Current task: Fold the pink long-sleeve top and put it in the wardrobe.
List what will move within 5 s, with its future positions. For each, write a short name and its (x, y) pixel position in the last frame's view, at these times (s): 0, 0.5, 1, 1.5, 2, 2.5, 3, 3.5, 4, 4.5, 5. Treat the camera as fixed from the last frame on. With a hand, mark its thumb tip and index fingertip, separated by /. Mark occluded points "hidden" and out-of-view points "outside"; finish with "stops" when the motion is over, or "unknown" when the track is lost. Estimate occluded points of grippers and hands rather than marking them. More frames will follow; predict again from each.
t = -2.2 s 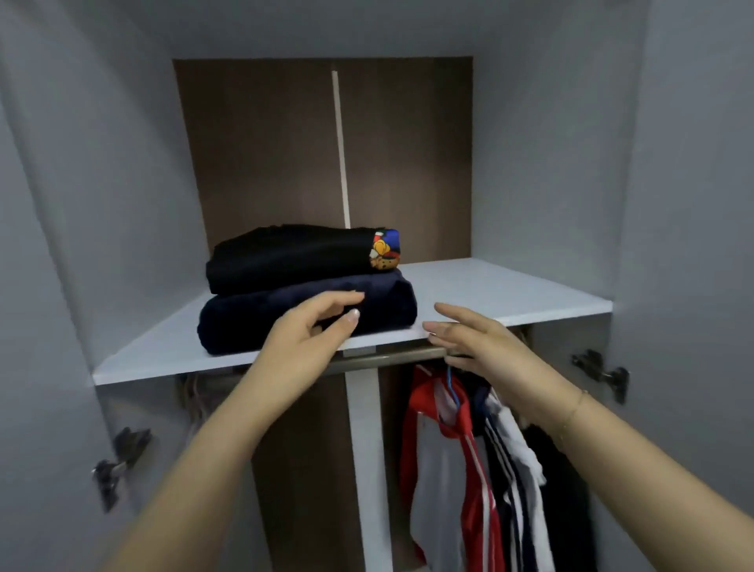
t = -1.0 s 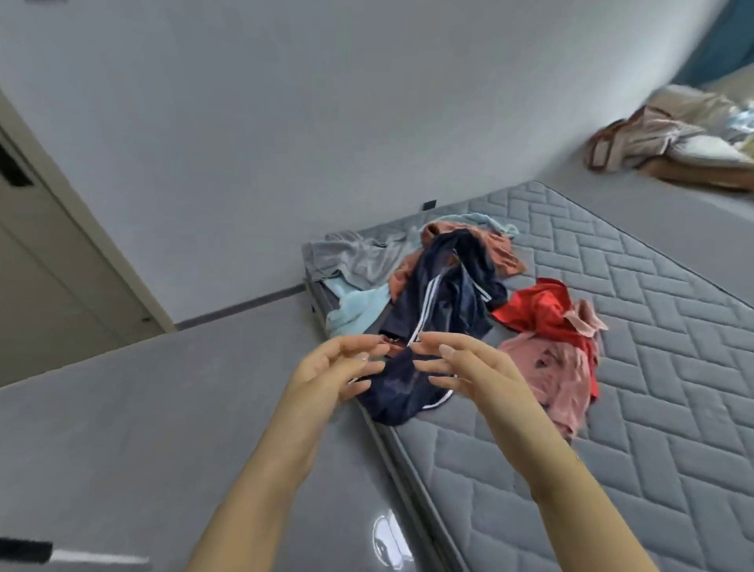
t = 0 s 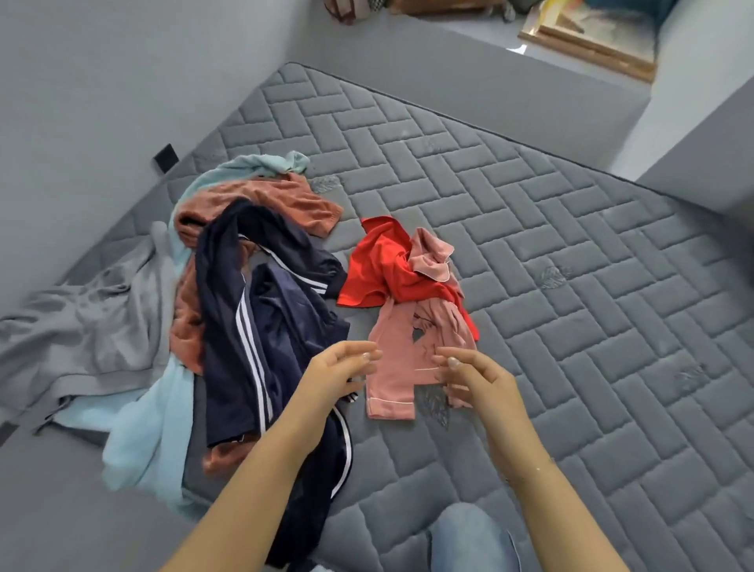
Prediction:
pink long-sleeve top: (415, 336) (415, 336) (433, 335) (420, 311) (417, 316) (427, 343) (428, 349) (435, 392) (453, 471) (488, 519) (506, 500)
red garment: (386, 269) (386, 269) (383, 266) (347, 297) (346, 302) (332, 311) stops
left hand: (366, 356)/(378, 347) (430, 286)/(414, 277) (415, 292)/(410, 288) (324, 287)/(313, 285) (388, 340)/(395, 323) (431, 351)/(429, 322) (428, 350)/(433, 343) (435, 433)/(440, 429) (477, 539)/(483, 539) (508, 474)/(481, 461) (514, 444)/(528, 451)
right hand: (451, 361)/(437, 353) (464, 291)/(459, 280) (437, 276)/(435, 273) (460, 319)/(462, 330) (443, 330)/(437, 313) (459, 353)/(466, 355) (509, 355)/(498, 349) (483, 403)/(481, 399) (533, 497)/(540, 479) (552, 522)/(560, 535) (594, 535)/(590, 521)

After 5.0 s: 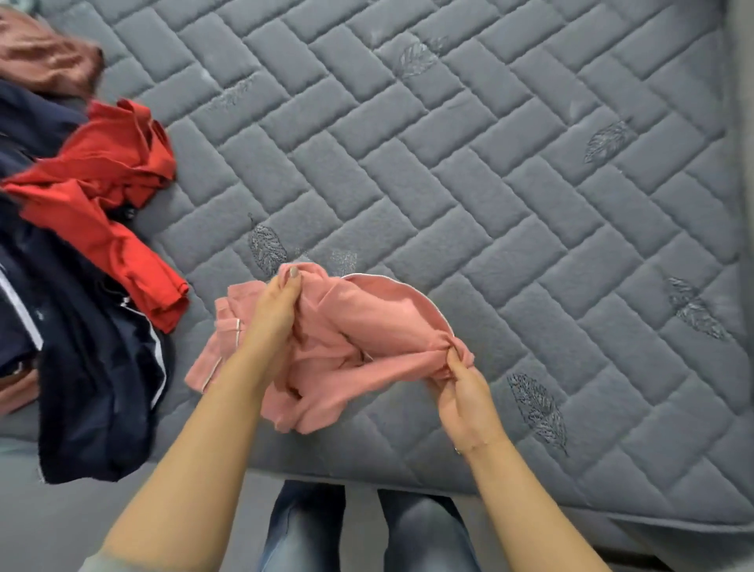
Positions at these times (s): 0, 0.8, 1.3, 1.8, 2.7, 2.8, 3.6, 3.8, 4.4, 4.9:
pink long-sleeve top: (336, 344) hidden hidden hidden (493, 236) (433, 277) (433, 291) (435, 291) (467, 341) (470, 340)

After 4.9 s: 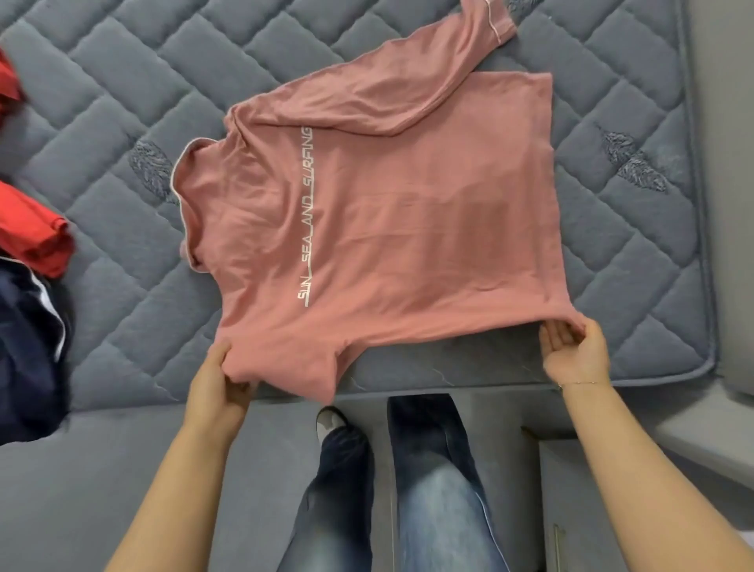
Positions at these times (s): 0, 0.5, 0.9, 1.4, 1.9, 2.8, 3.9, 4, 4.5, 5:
pink long-sleeve top: (383, 224) (387, 173) (388, 175) (383, 171) (373, 166) (372, 163) (374, 175) (376, 173) (374, 173) (386, 181)
left hand: (235, 337)/(243, 333) (253, 240)/(264, 240) (243, 253)/(256, 259) (199, 257)/(198, 256) (178, 268)/(174, 267) (306, 190)/(306, 194) (312, 236)/(316, 232) (303, 232)/(301, 234) (280, 259)/(284, 269) (252, 259)/(255, 265)
right hand: (574, 315)/(570, 315) (556, 240)/(550, 239) (521, 237)/(515, 247) (537, 264)/(529, 272) (395, 310)/(391, 284) (476, 156)/(492, 137) (517, 244)/(511, 247) (520, 247)/(517, 248) (517, 252)/(503, 264) (550, 239)/(543, 247)

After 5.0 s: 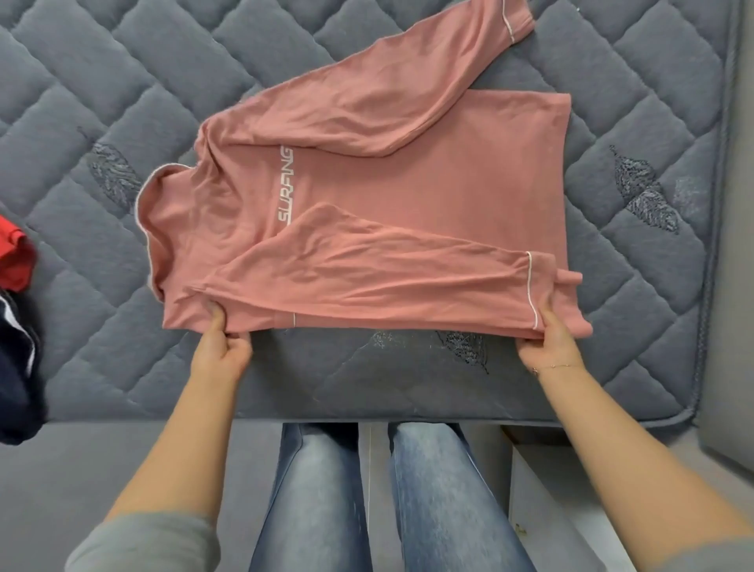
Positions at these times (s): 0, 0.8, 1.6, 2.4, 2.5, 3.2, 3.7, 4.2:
pink long-sleeve top: (365, 212) (387, 252) (386, 239) (408, 228) (411, 226) (370, 248) (368, 249) (337, 241)
left hand: (217, 292)/(221, 299) (435, 324)/(434, 309) (451, 290)/(442, 279) (414, 158)/(403, 123) (404, 164)/(388, 146) (381, 275)/(394, 266) (357, 115)/(340, 100) (292, 214)/(279, 233)
right hand: (538, 285)/(530, 291) (552, 337)/(561, 315) (558, 292)/(567, 293) (521, 159)/(521, 140) (526, 159)/(523, 153) (539, 284)/(528, 277) (447, 113)/(444, 106) (413, 109)/(401, 113)

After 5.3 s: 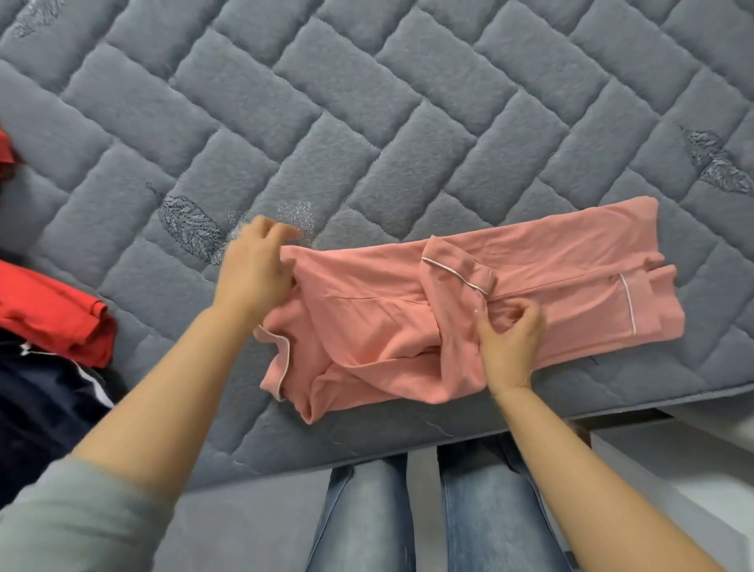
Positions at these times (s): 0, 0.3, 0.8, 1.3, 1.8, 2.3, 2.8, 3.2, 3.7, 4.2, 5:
pink long-sleeve top: (442, 313) (449, 313) (487, 334) (481, 307) (475, 309) (471, 309) (462, 304) (456, 308) (435, 310) (444, 306) (432, 313)
left hand: (287, 264)/(293, 240) (386, 404)/(390, 350) (382, 412)/(370, 395) (393, 285)/(392, 279) (453, 321)/(426, 282) (598, 311)/(604, 275) (595, 241)/(622, 260) (573, 252)/(610, 265) (587, 275)/(565, 257) (558, 277)/(548, 266) (554, 262)/(533, 268)
right hand: (477, 315)/(501, 309) (448, 287)/(469, 254) (629, 336)/(604, 301) (652, 260)/(660, 234) (549, 289)/(551, 249) (676, 246)/(660, 257) (675, 226)/(612, 255) (640, 233)/(600, 233) (652, 260)/(634, 227) (643, 241)/(637, 235) (593, 291)/(596, 288)

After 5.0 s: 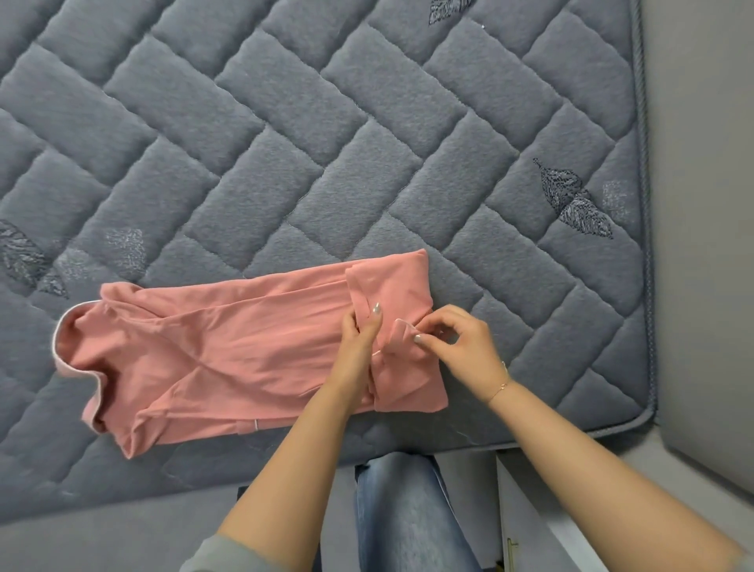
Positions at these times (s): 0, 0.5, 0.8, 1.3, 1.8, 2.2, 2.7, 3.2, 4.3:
pink long-sleeve top: (259, 350) (254, 352) (240, 358) (210, 360) (195, 360) (208, 350) (203, 358) (202, 361) (128, 399)
left hand: (379, 305)/(373, 306) (390, 312)/(376, 304) (342, 324)/(332, 307) (120, 364)/(104, 341) (110, 395)/(100, 387) (147, 359)/(120, 367) (111, 438)/(112, 441) (101, 459)/(90, 460) (165, 501)/(161, 480)
right hand: (417, 337)/(419, 333) (422, 365)/(395, 329) (387, 337)/(376, 314) (222, 369)/(229, 312) (225, 406)/(202, 366) (224, 428)/(176, 413) (246, 402)/(217, 393) (259, 402)/(208, 373) (180, 328)/(160, 332)

